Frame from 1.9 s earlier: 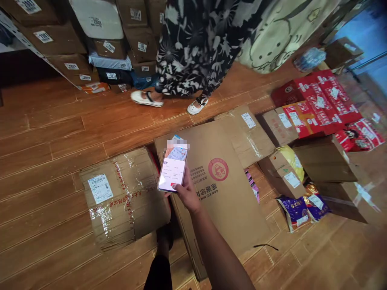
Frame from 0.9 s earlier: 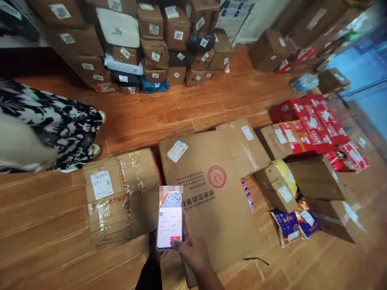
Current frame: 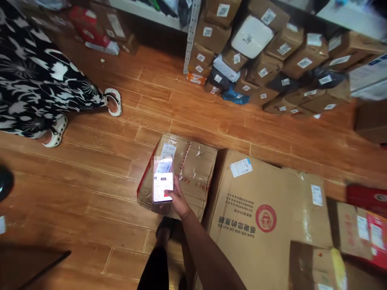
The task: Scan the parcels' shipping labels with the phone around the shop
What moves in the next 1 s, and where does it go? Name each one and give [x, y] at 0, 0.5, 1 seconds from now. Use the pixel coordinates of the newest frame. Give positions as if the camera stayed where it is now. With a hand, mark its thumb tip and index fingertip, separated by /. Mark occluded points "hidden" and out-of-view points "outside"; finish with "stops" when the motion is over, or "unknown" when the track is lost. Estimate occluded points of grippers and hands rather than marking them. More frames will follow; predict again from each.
left hand: [168, 216]/[171, 215] [174, 247]/[176, 244] [184, 249]/[186, 247]

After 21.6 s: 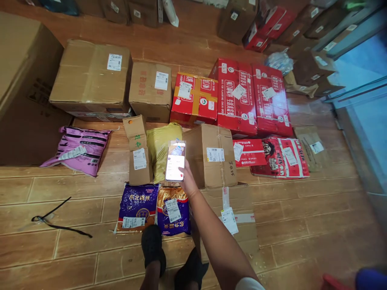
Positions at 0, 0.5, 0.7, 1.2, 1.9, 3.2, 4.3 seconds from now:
smartphone: hidden [203, 194] [223, 226] [189, 224] [138, 187] [112, 193] [129, 169]
left hand: [162, 236]/[157, 227] [160, 232]/[162, 229] [152, 242]/[153, 235] [123, 197]/[127, 198] [119, 203]/[118, 189] [88, 203]/[100, 199] [120, 233]/[125, 231]

